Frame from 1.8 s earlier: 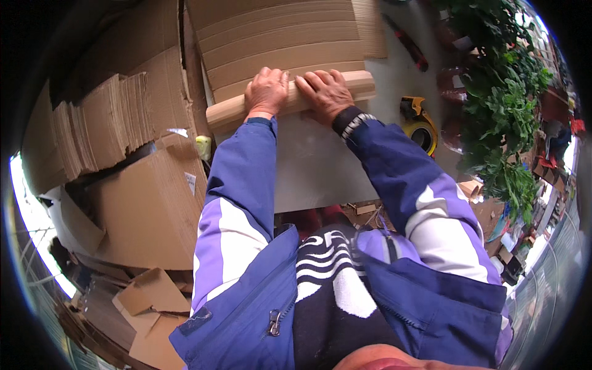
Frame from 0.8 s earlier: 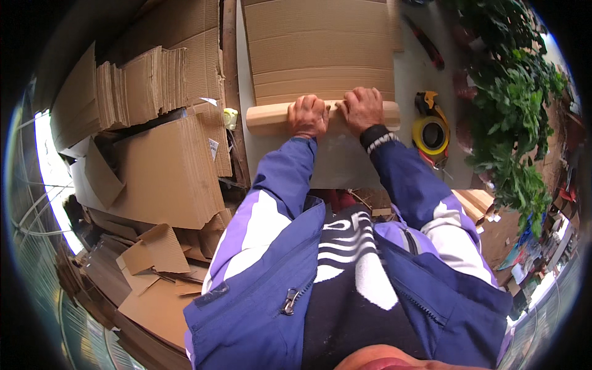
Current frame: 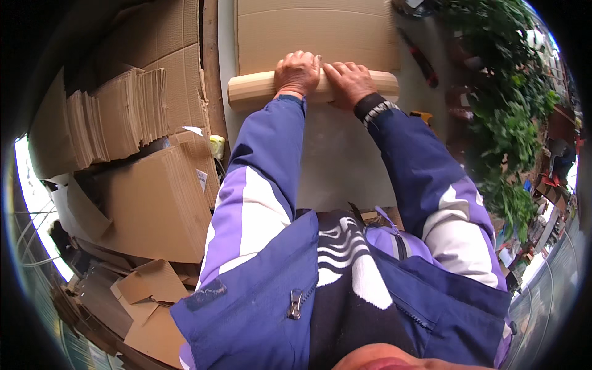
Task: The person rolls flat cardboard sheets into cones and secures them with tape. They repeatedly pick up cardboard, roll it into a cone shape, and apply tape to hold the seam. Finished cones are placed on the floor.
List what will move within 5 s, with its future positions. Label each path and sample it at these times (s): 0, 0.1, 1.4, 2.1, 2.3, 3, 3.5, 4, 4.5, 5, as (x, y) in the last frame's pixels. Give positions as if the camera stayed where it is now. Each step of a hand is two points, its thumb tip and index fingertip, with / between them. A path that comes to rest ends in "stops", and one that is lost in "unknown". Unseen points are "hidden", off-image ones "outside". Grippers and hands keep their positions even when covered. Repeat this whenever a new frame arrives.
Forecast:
long creased cardboard sheet: (314, 55) (314, 51) (308, 65) (301, 42) (324, 139) (322, 131) (315, 88) (304, 61) (297, 46) (327, 170)
left hand: (318, 60)/(311, 63) (317, 69)/(310, 69) (297, 90)/(292, 86) (309, 78)/(306, 72) (329, 218)/(330, 206) (319, 156)/(311, 153) (309, 118)/(302, 106) (297, 74)/(292, 67) (291, 46)/(286, 44) (323, 178)/(316, 165)
right hand: (330, 91)/(327, 67) (330, 88)/(326, 70) (307, 79)/(316, 76) (323, 68)/(310, 42) (348, 186)/(340, 164) (329, 146)/(336, 135) (320, 91)/(327, 92) (310, 70)/(312, 60) (315, 67)/(295, 42) (337, 198)/(344, 173)

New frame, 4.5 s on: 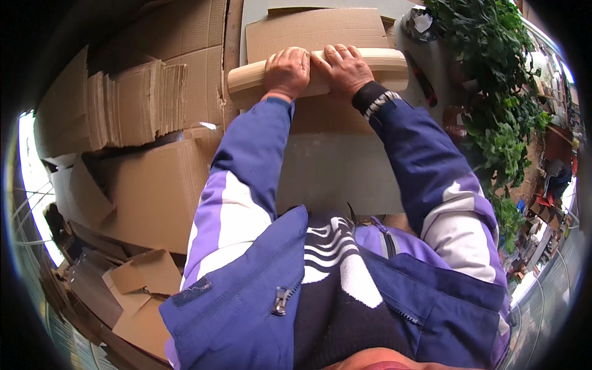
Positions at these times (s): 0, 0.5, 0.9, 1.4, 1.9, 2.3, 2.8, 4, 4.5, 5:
long creased cardboard sheet: (314, 60) (335, 183) (334, 154) (334, 119) (333, 98) (329, 89) (329, 77) (270, 50) (295, 31) (295, 44)
curled folded cardboard sheets: hidden hidden hidden hidden hidden hidden hidden hidden (279, 129) (250, 154)
left hand: (309, 60)/(304, 57) (326, 183)/(321, 170) (326, 143)/(318, 130) (322, 106)/(315, 100) (325, 91)/(320, 78) (321, 74)/(315, 72) (324, 58)/(312, 63) (278, 114)/(281, 112) (281, 127)/(282, 122) (239, 145)/(236, 137)
right hand: (328, 80)/(313, 57) (338, 203)/(346, 180) (336, 149)/(345, 128) (331, 105)/(337, 103) (330, 80)/(336, 84) (332, 82)/(336, 67) (347, 103)/(360, 93) (317, 151)/(304, 130) (332, 122)/(325, 113) (312, 153)/(306, 142)

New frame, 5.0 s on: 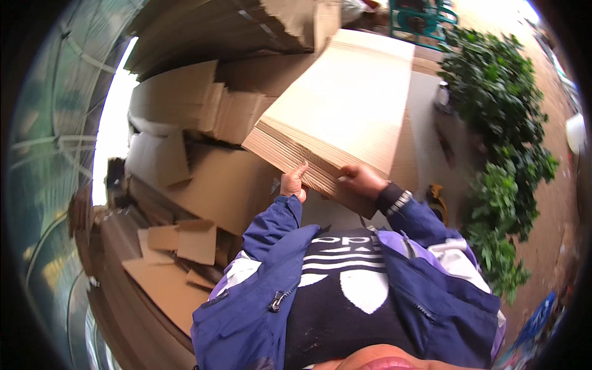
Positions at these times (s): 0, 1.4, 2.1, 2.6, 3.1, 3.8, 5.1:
long creased cardboard sheet: (342, 106) (323, 128) (347, 126) (347, 97) (335, 108) (367, 91) (379, 75)
curled folded cardboard sheets: (305, 166) (179, 173) (189, 165) stops
short corrugated cardboard sheet: (405, 157) (405, 157) (402, 156) (394, 186) (411, 133) (371, 155) (362, 152)
left hand: (301, 162)/(300, 159) (181, 208)/(188, 197) (300, 171)/(306, 176) (295, 138)/(304, 135) (302, 141)/(313, 140) (327, 202)/(329, 203) (332, 206)/(333, 183)
right hand: (344, 178)/(343, 172) (268, 211)/(253, 207) (404, 170)/(413, 171) (458, 245)/(463, 224) (496, 235)/(506, 216) (407, 197)/(411, 198) (391, 192)/(397, 196)

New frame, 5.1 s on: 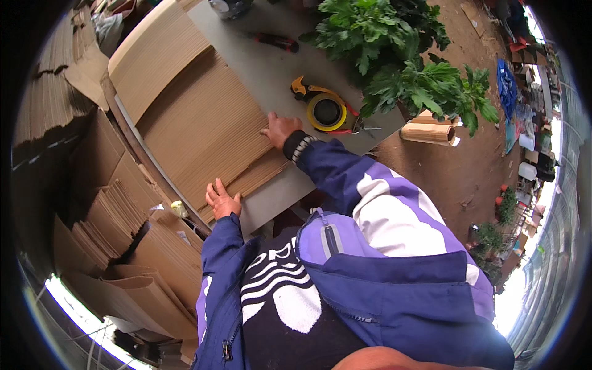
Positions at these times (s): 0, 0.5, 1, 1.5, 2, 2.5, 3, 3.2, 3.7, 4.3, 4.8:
leafy plant in black wrapped pot: (231, 6) (231, 6) (231, 6) (231, 6) outside (212, 37) (222, 126) (246, 130) (245, 129) (244, 124) (244, 120)
white paper label: (222, 2) (222, 2) (222, 2) (222, 2) (222, 2) (218, 30) (232, 139) (255, 138) (246, 131) (195, 164) (149, 208)
left hand: (238, 196)/(217, 179) (224, 193)/(211, 182) (231, 149)/(222, 146) (226, 156)/(211, 148) (229, 158)/(216, 151) (227, 149)/(213, 141) (262, 143)/(256, 128) (280, 144)/(280, 135) (252, 151)/(246, 148) (193, 177)/(190, 178) (258, 189)/(264, 183)
right hand: (266, 130)/(276, 126) (368, 124)/(367, 120) (252, 77)/(254, 71) (236, 13)/outside (225, 1)/outside (219, 27)/(227, 10) (229, 125)/(215, 105) (248, 128)/(234, 113) (279, 138)/(248, 107) (277, 130)/(246, 95) (278, 123)/(241, 92)

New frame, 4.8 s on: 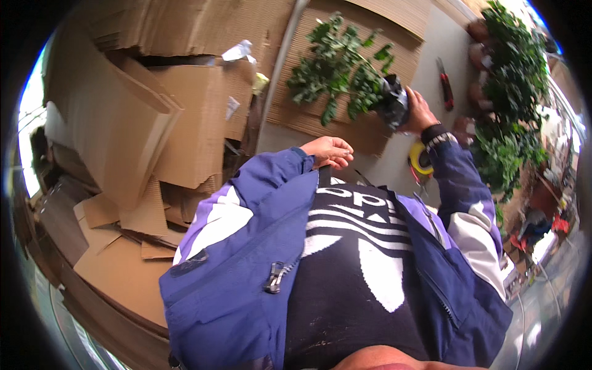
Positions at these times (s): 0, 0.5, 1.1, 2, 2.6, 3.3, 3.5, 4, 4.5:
short corrugated cardboard sheet: (344, 79) (344, 79) (341, 80) (337, 92) (339, 94) (340, 87) (341, 79) (338, 71) (340, 66)
leafy plant in black wrapped pot: (390, 102) (391, 102) (394, 107) (391, 106) (385, 121) (394, 111) (395, 105) (406, 103) (364, 38)
left hand: (346, 148)/(349, 148) (385, 132)/(384, 114) (389, 138)/(390, 120) (370, 136)/(369, 136) (368, 150)/(368, 147) (382, 129)/(383, 127) (385, 115)/(387, 113) (399, 94)/(402, 99) (381, 117)/(401, 92)
right hand: (398, 128)/(405, 86) (399, 125)/(403, 85) (405, 131)/(405, 90) (401, 130)/(400, 88) (399, 142)/(396, 107) (406, 118)/(406, 104) (406, 112)/(404, 99) (407, 106)/(404, 92) (419, 91)/(430, 84)

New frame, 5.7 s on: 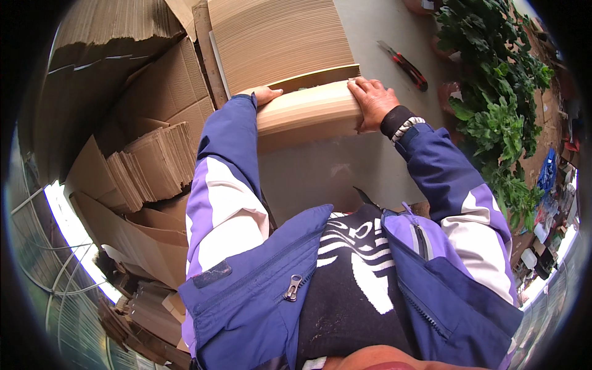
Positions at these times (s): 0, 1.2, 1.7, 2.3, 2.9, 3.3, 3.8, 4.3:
short corrugated cardboard sheet: (305, 111) (309, 115) (306, 113) (293, 109) (289, 104) (290, 96) (288, 99) (297, 95)
left hand: (283, 92)/(273, 99) (323, 105)/(314, 98) (282, 102)/(275, 105) (357, 122)/(348, 84) (356, 120)/(347, 89) (352, 107)/(347, 88) (347, 112)/(339, 69) (343, 110)/(337, 73)
right hand: (362, 130)/(351, 84) (366, 132)/(356, 93) (368, 133)/(358, 90) (366, 129)/(357, 87) (365, 117)/(358, 95) (367, 123)/(353, 81) (364, 113)/(345, 70) (358, 95)/(377, 83)

